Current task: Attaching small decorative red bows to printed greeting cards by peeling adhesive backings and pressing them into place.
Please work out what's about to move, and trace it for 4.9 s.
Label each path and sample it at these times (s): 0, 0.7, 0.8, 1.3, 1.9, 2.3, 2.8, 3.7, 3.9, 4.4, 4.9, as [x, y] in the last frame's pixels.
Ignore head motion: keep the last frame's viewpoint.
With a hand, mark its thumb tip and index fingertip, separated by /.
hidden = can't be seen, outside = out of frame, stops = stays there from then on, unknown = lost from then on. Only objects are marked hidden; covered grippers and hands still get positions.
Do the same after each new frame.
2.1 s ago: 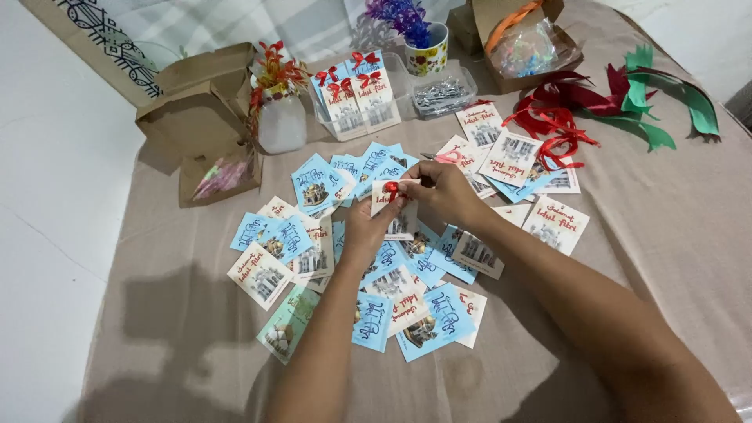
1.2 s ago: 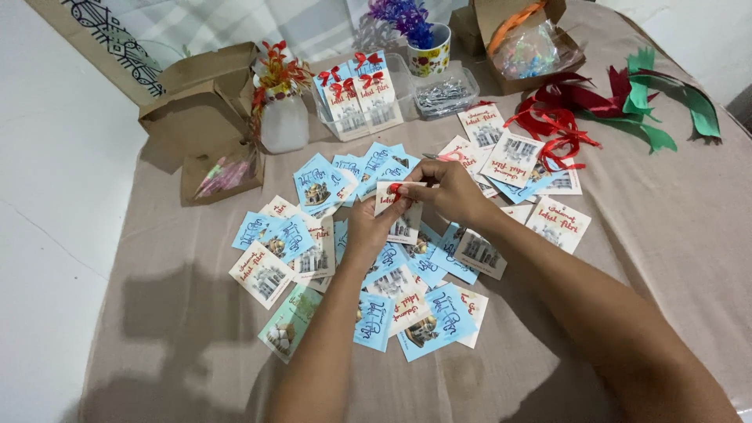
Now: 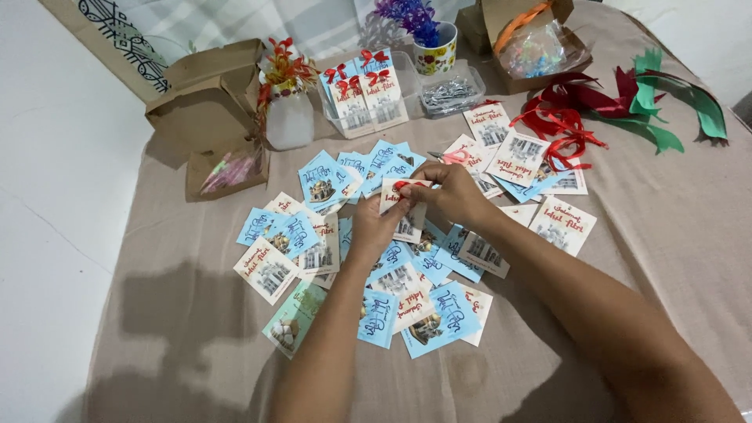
cream greeting card with red bow: [403, 210] [400, 206] [400, 207] [405, 205] [388, 199] [395, 193] [414, 151] [343, 80] [348, 99] stops
left hand: [406, 204]/[407, 209] [408, 199]/[407, 203] [406, 198]/[406, 203] [415, 199]/[407, 218] [392, 192]/[392, 203] [406, 200]/[401, 204] [417, 204]/[414, 199] [415, 216]/[415, 207] stops
right hand: [405, 193]/[404, 195] [405, 184]/[402, 185] [406, 184]/[402, 186] [409, 187]/[407, 190] [408, 192]/[405, 191] [414, 182]/[411, 181] [440, 142]/[437, 139] [365, 70]/[363, 66] [365, 91]/[362, 81] [362, 92]/[365, 84] [373, 66]/[364, 56]

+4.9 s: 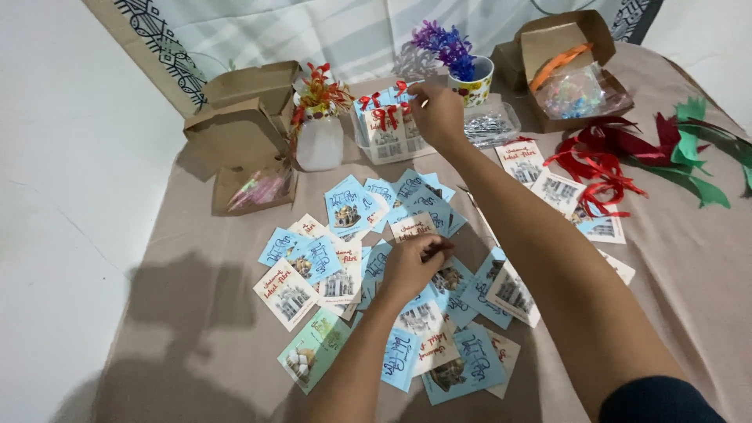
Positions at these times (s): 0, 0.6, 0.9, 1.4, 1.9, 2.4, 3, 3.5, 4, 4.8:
blue greeting card: [419, 197] [419, 197] [419, 197] [434, 208] [448, 208] [448, 185] [416, 220] [406, 220] [400, 219] [436, 246]
cream greeting card without bow: [414, 230] [414, 230] [414, 230] [414, 230] [414, 230] [414, 230] [425, 242] [434, 252] [450, 231] hidden
left hand: [446, 254]/[446, 243] [451, 252]/[455, 246] [441, 239]/[444, 232] [448, 255]/[447, 241] [448, 256]/[449, 246] [425, 224]/[414, 214] [406, 224]/[399, 212] [393, 212]/[400, 221] [387, 215]/[390, 239] [421, 224]/[419, 220]
right hand: [416, 101]/[409, 91] [470, 168]/[466, 158] [460, 199]/[460, 194] [458, 219]/[456, 211] [473, 202]/[471, 196] [476, 186]/[473, 182] [442, 215]/[441, 210] [427, 242]/[428, 194] [458, 237]/[457, 178] [439, 214]/[431, 195]

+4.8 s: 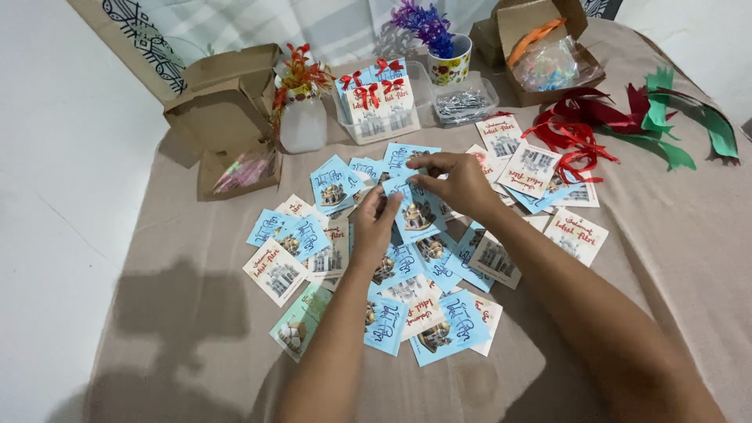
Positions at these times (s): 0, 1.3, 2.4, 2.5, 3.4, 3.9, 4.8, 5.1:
blue greeting card: [414, 208] [412, 218] [411, 219] [413, 221] stops
right hand: [416, 180]/[407, 163] [424, 191]/[417, 183] [424, 194]/[416, 180] [426, 193]/[417, 182] [423, 196]/[413, 188] [430, 199]/[417, 190] [421, 203]/[412, 193] [420, 199]/[411, 190]

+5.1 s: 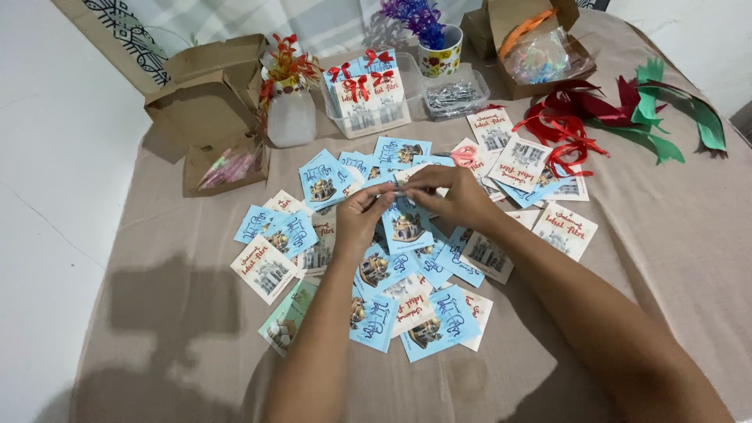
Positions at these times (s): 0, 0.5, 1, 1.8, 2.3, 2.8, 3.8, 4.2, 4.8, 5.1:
right hand: [411, 195]/[402, 187] [415, 196]/[407, 186] [413, 193]/[409, 189] [414, 197]/[409, 187] [416, 196]/[411, 188] [414, 197]/[410, 184] [415, 199]/[412, 195] stops

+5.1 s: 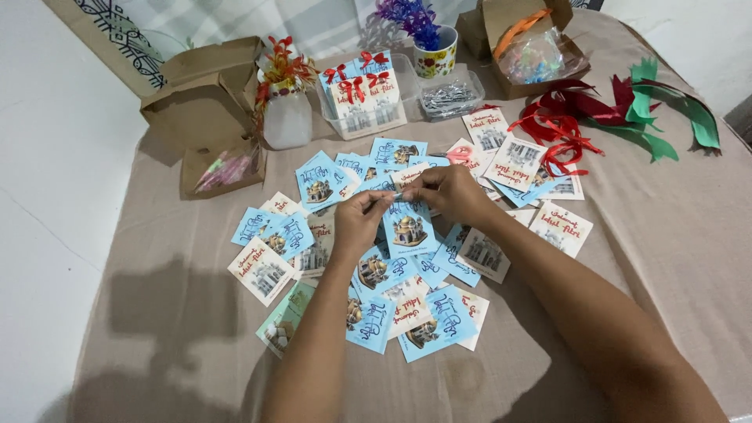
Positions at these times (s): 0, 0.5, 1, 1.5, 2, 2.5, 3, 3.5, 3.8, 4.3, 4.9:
blue greeting card: [409, 226] [407, 224] [411, 230] [405, 220] [386, 205] [384, 162] [378, 167] [366, 157] [368, 156] [349, 153] [364, 153]
small pink-handled scissors: [457, 155] [457, 155] [457, 155] [457, 155] [457, 155] [457, 155] [457, 155] [457, 155] [460, 158] [420, 167] [394, 204]
left hand: [389, 197]/[392, 194] [386, 198]/[389, 197] [392, 202]/[395, 203] [399, 198]/[394, 186] [355, 178]/[367, 171] [404, 195]/[395, 207] [390, 194]/[386, 210] [380, 186]/[379, 196] [381, 187]/[380, 199] [369, 181]/[370, 192] [382, 184]/[380, 200]
right hand: [411, 198]/[413, 197] [416, 195]/[414, 195] [408, 202]/[408, 199] [410, 190]/[407, 186] [413, 189]/[412, 194] [409, 189]/[412, 193] [411, 175]/[403, 195] [465, 162]/[461, 155] [472, 162]/[467, 150] [424, 180]/[420, 161] [395, 211]/[393, 199]

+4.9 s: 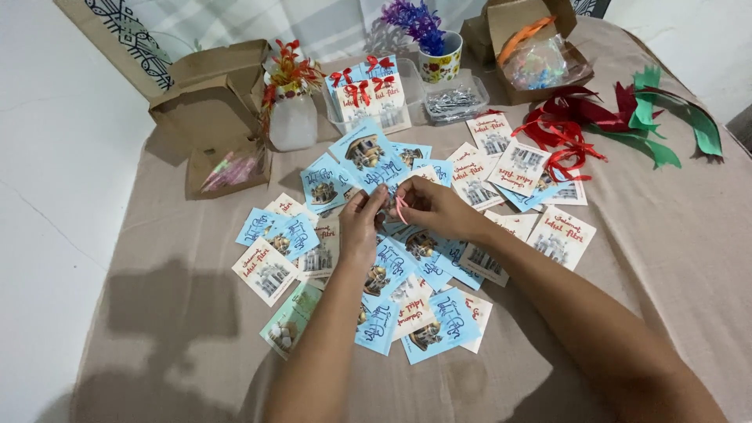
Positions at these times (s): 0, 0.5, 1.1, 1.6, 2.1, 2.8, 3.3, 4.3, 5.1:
blue greeting card: [368, 155] [371, 157] [369, 155] [367, 155] [367, 156] [351, 160] [365, 170] [376, 185] [393, 199]
small pink-handled scissors: [398, 206] [400, 206] [399, 206] [399, 205] [399, 206] [457, 165] [480, 164] stops
left hand: [385, 186]/[383, 202] [385, 190]/[387, 202] [384, 187]/[388, 200] [383, 186]/[387, 200] [382, 187]/[387, 201] [370, 187]/[374, 192] [385, 189]/[380, 204] [393, 190]/[396, 207] [396, 189]/[384, 181]
right hand: [398, 213]/[396, 201] [400, 212]/[396, 201] [400, 209]/[397, 198] [400, 210]/[398, 199] [400, 210]/[399, 201] [452, 172]/[456, 160] [414, 185]/[410, 186] [405, 189]/[406, 172] [417, 194]/[408, 170]

